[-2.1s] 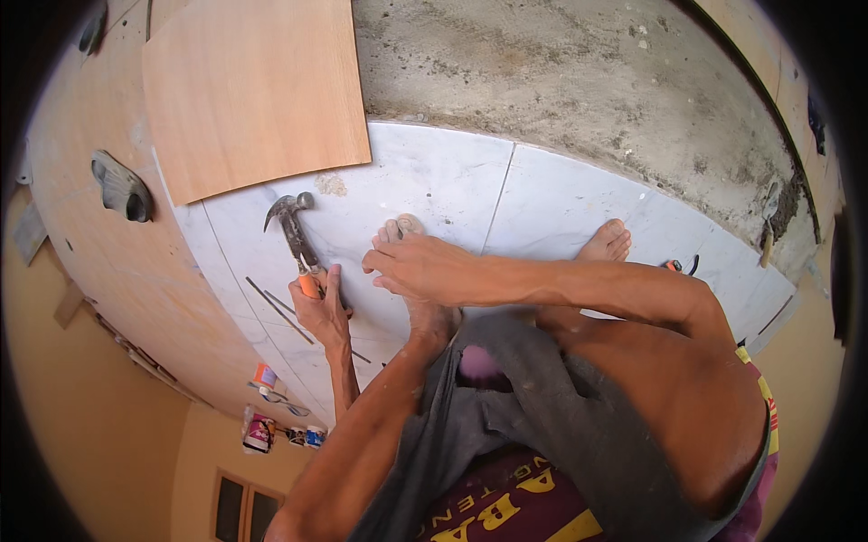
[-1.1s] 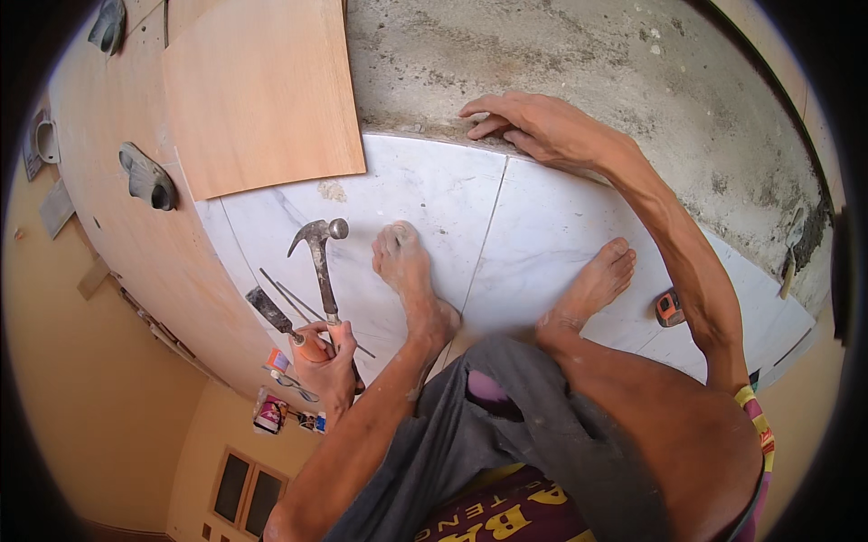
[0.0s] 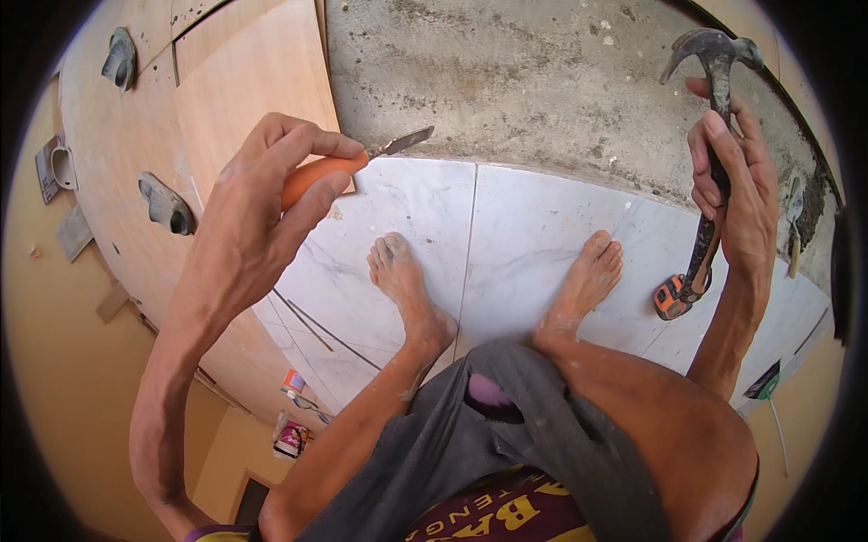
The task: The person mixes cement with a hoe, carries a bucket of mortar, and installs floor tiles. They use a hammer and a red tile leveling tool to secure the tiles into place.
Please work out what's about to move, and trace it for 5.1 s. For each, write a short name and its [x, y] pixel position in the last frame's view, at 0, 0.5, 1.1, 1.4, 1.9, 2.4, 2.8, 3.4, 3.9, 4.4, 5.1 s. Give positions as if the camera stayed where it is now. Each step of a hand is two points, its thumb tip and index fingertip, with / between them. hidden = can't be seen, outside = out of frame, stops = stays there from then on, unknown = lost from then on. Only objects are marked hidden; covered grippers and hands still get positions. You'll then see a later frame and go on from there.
claw hammer: [717, 135] [679, 145] [633, 120] [628, 164] [694, 151] [706, 105] [776, 159] [781, 98] [686, 126] [706, 121] [743, 124]
orange-handled chisel: [355, 161] [450, 110] [492, 130] [495, 142] [494, 82] [513, 103] [521, 98] [520, 110] [462, 61] [533, 106] [551, 126]
left hand: [348, 177]/[342, 143] [470, 132]/[466, 109] [499, 163]/[501, 133] [501, 167]/[507, 142] [506, 112]/[503, 89] [524, 134]/[515, 112] [529, 126]/[518, 108] [529, 143]/[515, 121] [490, 79]/[487, 58] [544, 132]/[542, 107] [555, 155]/[552, 131]
right hand: [704, 115]/[682, 100] [666, 169]/[661, 157] [652, 197]/[639, 151] [639, 211]/[627, 171] [692, 193]/[672, 180] [711, 153]/[686, 135] [725, 88]/[699, 85] [682, 133]/[677, 140] [687, 166]/[678, 181] [724, 162]/[706, 176] [704, 176]/[707, 202]

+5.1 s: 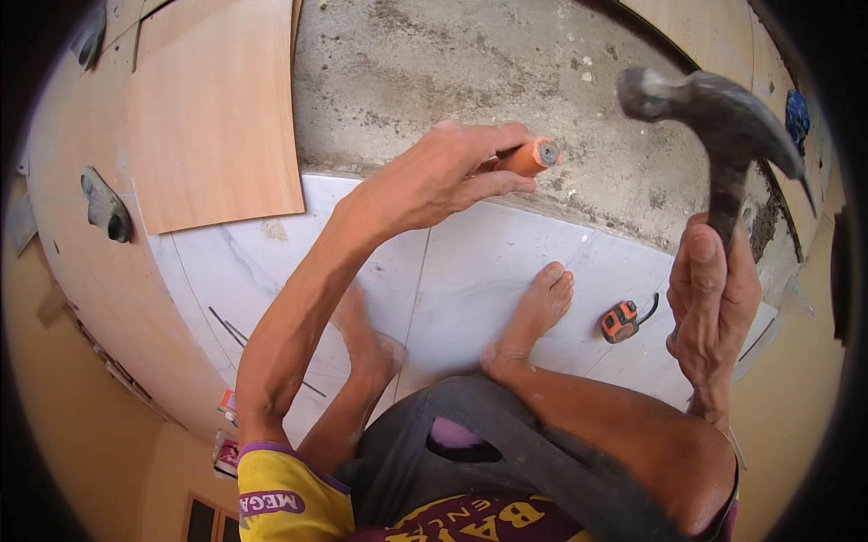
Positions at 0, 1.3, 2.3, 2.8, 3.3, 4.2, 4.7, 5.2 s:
claw hammer: [726, 183] [710, 197] [682, 205] [707, 219] [700, 223] [653, 173] [615, 135] [620, 114]
orange-handled chisel: [525, 160] [538, 148] [590, 145] [619, 179] [616, 201] [589, 81] [531, 41] [466, 32]
left hand: [527, 191]/[524, 164] [533, 176]/[540, 143] [577, 172]/[578, 135] [613, 193]/[608, 169] [607, 221]/[617, 182] [584, 107]/[560, 82] [520, 70]/[516, 42] [350, 156]/[346, 120]
right hand: [684, 229]/[678, 248] [702, 232]/[689, 250] [678, 228]/[673, 257] [701, 252]/[690, 272] [699, 258]/[694, 275] [657, 183]/[665, 180] [618, 146]/[629, 138] [621, 126]/[634, 114]

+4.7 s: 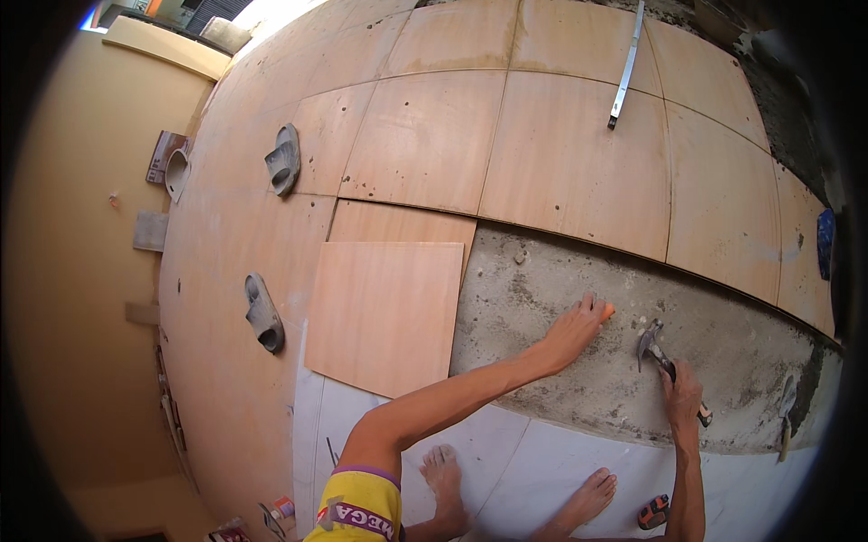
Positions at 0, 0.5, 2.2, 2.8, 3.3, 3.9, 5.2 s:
claw hammer: [665, 363] [676, 340] [669, 378] stops
orange-handled chisel: [601, 313] [558, 320] hidden outside outside outside hidden
chisel with red hand guard: hidden hidden outside outside outside outside [161, 27]
left hand: [596, 328]/[595, 306] [479, 387]/[481, 365] [132, 418]/[147, 423] [121, 227]/[130, 235] [156, 38]/[161, 44] unknown
right hand: [664, 373]/[672, 364] [670, 354]/[682, 339] unknown

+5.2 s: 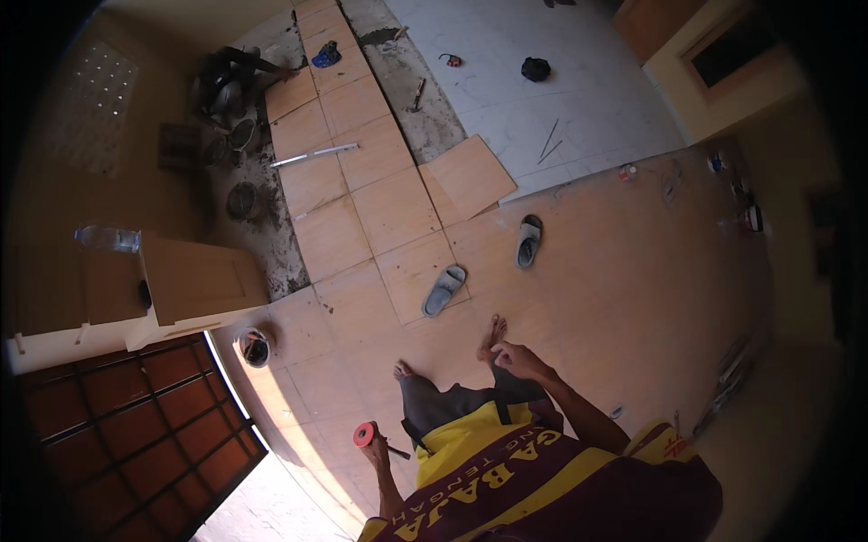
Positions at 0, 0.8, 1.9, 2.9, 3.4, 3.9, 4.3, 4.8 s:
claw hammer: [419, 92] [419, 92] [419, 92] [427, 105] [410, 90] [420, 94] [428, 77] [429, 85]
chisel with red hand guard: [370, 438] [470, 133] [487, 57] [449, 109] [445, 117] [467, 142] [453, 103] [443, 111]
left hand: [373, 424]/[375, 427] [468, 142]/[468, 155] [485, 76]/[491, 80] [450, 119]/[452, 120] [435, 122]/[436, 126] [458, 121]/[449, 126] [449, 112]/[450, 115] [439, 124]/[442, 125]
right hand: [496, 362]/[494, 351] [631, 270]/[629, 271] [535, 23]/[533, 26] [430, 101]/[424, 101] [415, 89]/[413, 90] [423, 93]/[423, 94] [430, 76]/[431, 78] [433, 81]/[433, 82]

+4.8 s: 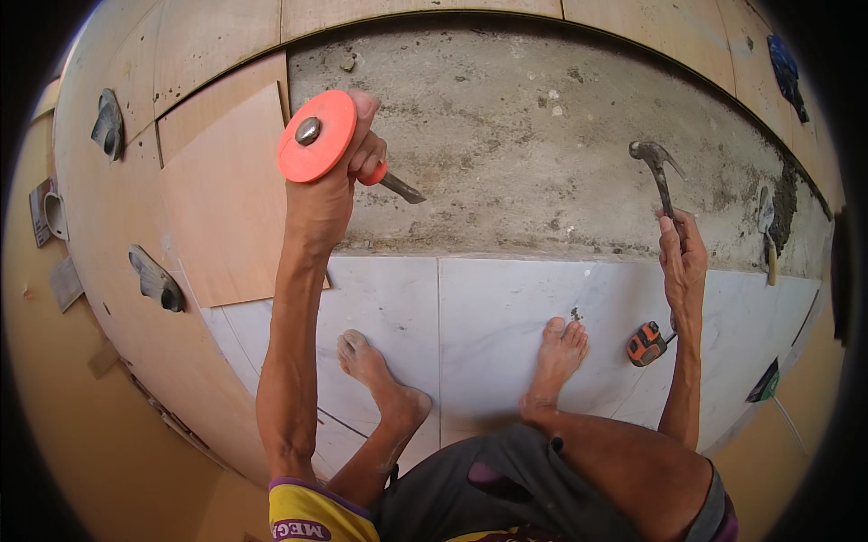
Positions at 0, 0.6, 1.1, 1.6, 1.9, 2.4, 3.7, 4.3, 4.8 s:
claw hammer: [663, 192] [728, 238] [768, 248] hidden [778, 263] [695, 251] [727, 245] [715, 250] [773, 327]
chisel with red hand guard: [339, 149] [579, 187] [594, 196] [609, 217] [595, 223] [612, 227] [578, 195] [588, 229] [603, 238]
left hand: [366, 102]/[369, 122] [608, 192]/[596, 200] [609, 214]/[607, 213] [613, 236]/[614, 218] [599, 245]/[601, 217] [619, 244]/[618, 223] [588, 220]/[589, 193] [595, 250]/[602, 222] [607, 266]/[609, 248]
right hand: [667, 218]/[660, 215] [730, 259]/[718, 245] [777, 279]/[757, 255] [794, 318]/[773, 307] [765, 296]/[746, 307] [689, 283]/[696, 284] [728, 276]/[719, 304] [722, 283]/[719, 300] [700, 325]/[709, 319]

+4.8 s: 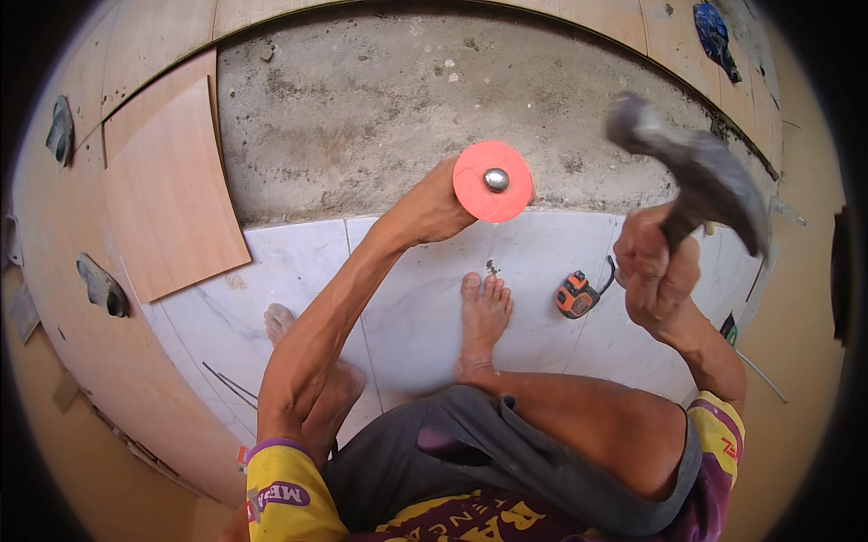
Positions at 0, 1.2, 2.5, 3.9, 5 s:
claw hammer: [685, 210] [622, 174] [578, 191] [603, 208] [646, 234]
chisel with red hand guard: [492, 182] [477, 145] [481, 173] [484, 180] [497, 186]
left hand: [500, 206]/[502, 191] [495, 162]/[491, 151] [503, 189]/[507, 164] [499, 191]/[501, 163] [511, 201]/[520, 185]
right hand: [600, 232]/[613, 229] [623, 207]/[631, 229] [599, 233]/[608, 224] [602, 240]/[614, 240] [595, 243]/[604, 237]

